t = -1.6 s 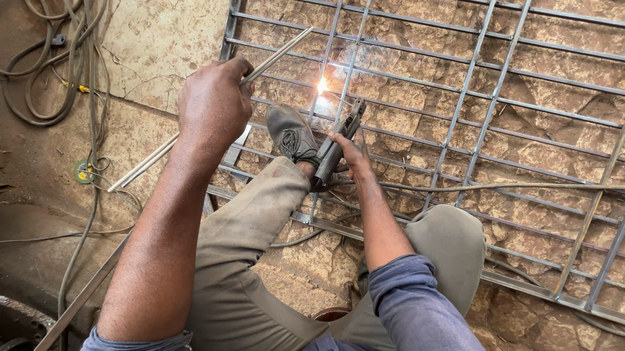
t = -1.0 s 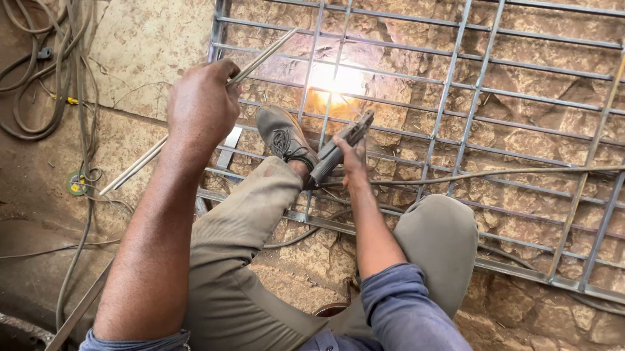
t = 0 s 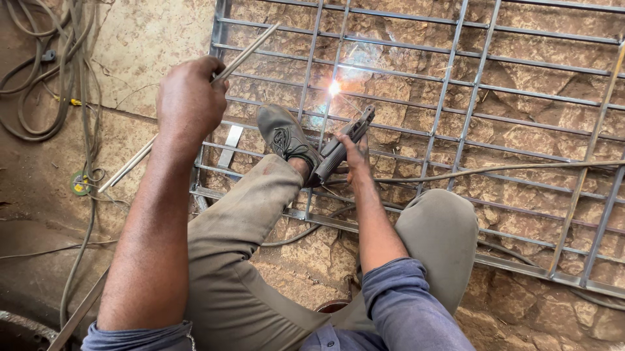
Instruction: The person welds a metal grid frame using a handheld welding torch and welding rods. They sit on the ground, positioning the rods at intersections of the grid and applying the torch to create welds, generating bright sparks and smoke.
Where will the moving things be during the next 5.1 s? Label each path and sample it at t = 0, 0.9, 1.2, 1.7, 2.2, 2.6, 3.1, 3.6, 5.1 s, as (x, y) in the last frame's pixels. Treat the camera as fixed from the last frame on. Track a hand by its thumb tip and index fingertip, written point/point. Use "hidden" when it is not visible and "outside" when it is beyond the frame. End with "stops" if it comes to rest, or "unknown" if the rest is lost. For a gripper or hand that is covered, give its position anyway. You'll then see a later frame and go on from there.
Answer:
black welding torch (electrode holder): (342, 144) (348, 140) (342, 153) (323, 186) (323, 183) (323, 183) (323, 184) (323, 182) (334, 192)
bundle of welding rods: (190, 107) outside (69, 190) (63, 192) (100, 190) (101, 190) (101, 192) (127, 179) (207, 156)
left hand: (226, 83)/(221, 72) outside (86, 172)/(75, 140) (81, 160)/(79, 136) (123, 154)/(125, 138) (126, 151)/(126, 136) (130, 156)/(128, 135) (148, 147)/(154, 135) (248, 139)/(251, 127)
right hand: (340, 138)/(353, 130) (347, 130)/(347, 132) (345, 146)/(342, 148) (319, 181)/(328, 170) (314, 180)/(328, 166) (314, 180)/(326, 166) (314, 184)/(331, 167) (316, 180)/(325, 168) (329, 187)/(338, 178)

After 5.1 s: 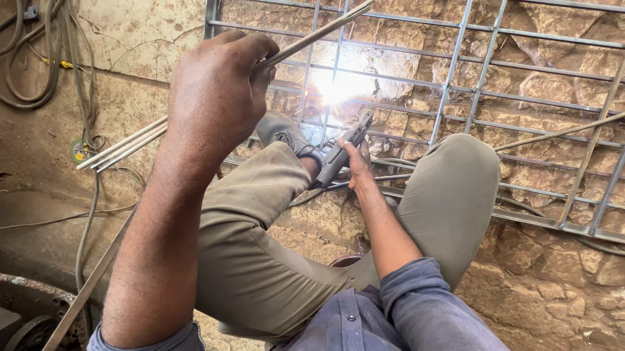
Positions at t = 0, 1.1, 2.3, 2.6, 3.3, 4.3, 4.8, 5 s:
black welding torch (electrode holder): (346, 148) (346, 148) (337, 164) (316, 190) (313, 195) (313, 194) (314, 190) (315, 190)
bundle of welding rods: (227, 86) (220, 91) (174, 110) (216, 107) (205, 119) (207, 122) (208, 122) (213, 123)
left hand: (270, 67)/(272, 52) (269, 72)/(272, 59) (251, 67)/(240, 68) (261, 76)/(259, 74) (252, 92)/(249, 82) (256, 96)/(255, 87) stops
right hand: (341, 143)/(349, 135) (343, 142)/(348, 133) (330, 154)/(339, 149) (310, 184)/(317, 182) (307, 190)/(314, 183) (307, 188)/(314, 182) (305, 186)/(318, 175) (307, 186)/(320, 176)

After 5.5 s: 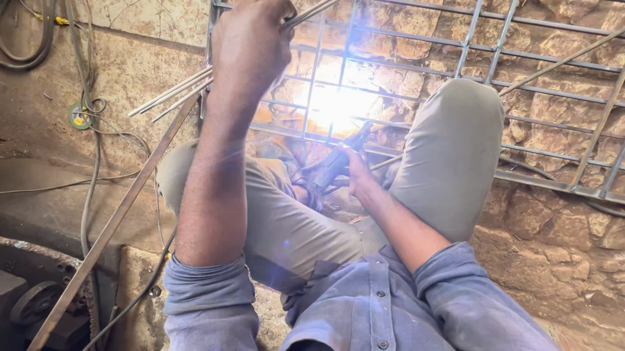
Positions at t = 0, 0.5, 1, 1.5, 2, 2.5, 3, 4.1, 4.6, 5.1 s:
black welding torch (electrode holder): (340, 159) (342, 158) (343, 158) (347, 161) (352, 157) (341, 164) (341, 159) (333, 158) (328, 158) (327, 158)
bundle of welding rods: (237, 57) (242, 53) (242, 59) (195, 125) (187, 127) (182, 126) stops
left hand: (289, 26)/(288, 15) (288, 31)/(287, 22) (287, 38)/(287, 28) (253, 99)/(258, 94) (242, 112)/(246, 103) (238, 109)/(244, 103) (238, 111)/(242, 105) (232, 116)/(238, 106) (233, 120)/(238, 110) (237, 119)/(241, 108)
right hand: (340, 148)/(342, 148) (339, 147)/(343, 148) (339, 150)/(345, 149) (345, 146)/(346, 150) (345, 149)/(349, 143) (334, 156)/(335, 155) (332, 159)/(345, 140) (323, 167)/(333, 133) stops

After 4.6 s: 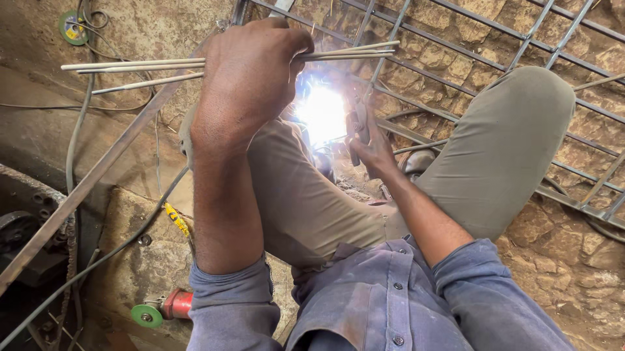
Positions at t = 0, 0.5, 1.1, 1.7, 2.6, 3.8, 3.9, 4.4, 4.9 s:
black welding torch (electrode holder): (359, 132) (359, 131) (372, 135) (386, 146) (388, 142) (381, 139) (382, 137) (380, 123) (387, 21)
bundle of welding rods: (232, 62) (236, 62) (242, 60) (255, 50) (257, 52) (253, 56) (255, 56) (250, 52) outside
left hand: (298, 62)/(306, 51) (303, 62)/(310, 50) (311, 57)/(315, 46) (329, 50)/(332, 42) (318, 59)/(331, 47) (314, 66)/(324, 57) (312, 66)/(323, 57) (321, 61)/(319, 50) outside
right hand: (352, 143)/(370, 101) (349, 140)/(367, 102) (364, 135)/(384, 109) (383, 136)/(383, 131) (374, 140)/(388, 117) (370, 138)/(387, 120) (369, 137)/(387, 120) (366, 117)/(384, 96) (368, 43)/(392, 7)

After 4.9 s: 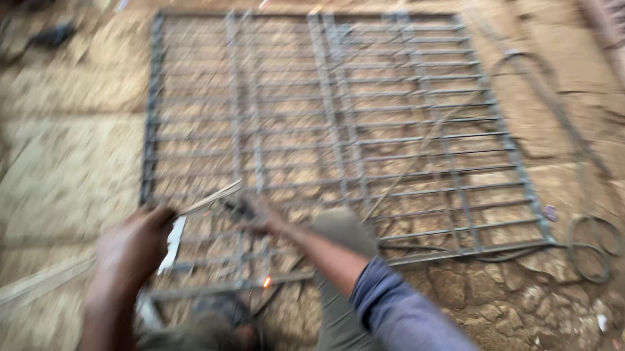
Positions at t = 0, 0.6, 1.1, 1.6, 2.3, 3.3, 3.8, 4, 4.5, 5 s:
black welding torch (electrode holder): (244, 210) (242, 225) (245, 213) (240, 207) (240, 207) (242, 207) (264, 207) (267, 207) (264, 206) (261, 212)
bundle of welding rods: (117, 244) (68, 283) (64, 287) (65, 281) (70, 276) (74, 271) (81, 268) (85, 266) (91, 261) (151, 266)
left hand: (173, 220)/(176, 215) (131, 247)/(135, 248) (128, 249)/(131, 248) (134, 243)/(134, 244) (138, 240)/(138, 241) (144, 239)/(144, 242) (141, 240)/(143, 241) (142, 240)/(144, 242) (141, 241)/(156, 235) (158, 264)/(164, 251)
right hand: (237, 228)/(245, 201) (253, 239)/(237, 218) (256, 224)/(242, 204) (252, 215)/(240, 201) (250, 219)/(240, 200) (252, 216)/(241, 202) (274, 215)/(264, 201) (277, 218)/(263, 203) (270, 219)/(265, 205) (261, 220)/(268, 209)

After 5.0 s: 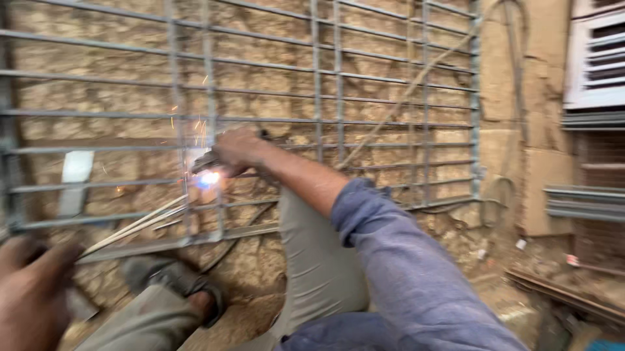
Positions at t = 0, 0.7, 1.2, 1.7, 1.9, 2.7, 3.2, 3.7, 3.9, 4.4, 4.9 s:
black welding torch (electrode holder): (220, 158) (233, 102) (229, 97) (227, 94) (227, 93) (205, 93) (193, 95) (196, 95) (196, 94) (194, 98) (204, 107)
bundle of welding rods: (63, 263) outside outside outside outside outside outside outside outside outside (72, 21)
left hand: (75, 259)/(83, 237) (42, 268)/(55, 264) (51, 265)/(57, 264) (56, 266)/(60, 263) (57, 262)/(61, 263) (60, 270)/(65, 268) (59, 271)/(63, 267) (64, 270)/(69, 268) (62, 263)/(66, 268) (33, 114)/(38, 108) (86, 12)/(79, 4)
right hand: (220, 170)/(229, 154) (242, 127)/(233, 96) (238, 118)/(232, 90) (236, 110)/(232, 87) (239, 111)/(233, 88) (222, 113)/(208, 86) (209, 112)/(194, 89) (203, 113)/(196, 86) (197, 111)/(191, 84) (211, 121)/(189, 94) (206, 122)/(188, 96)

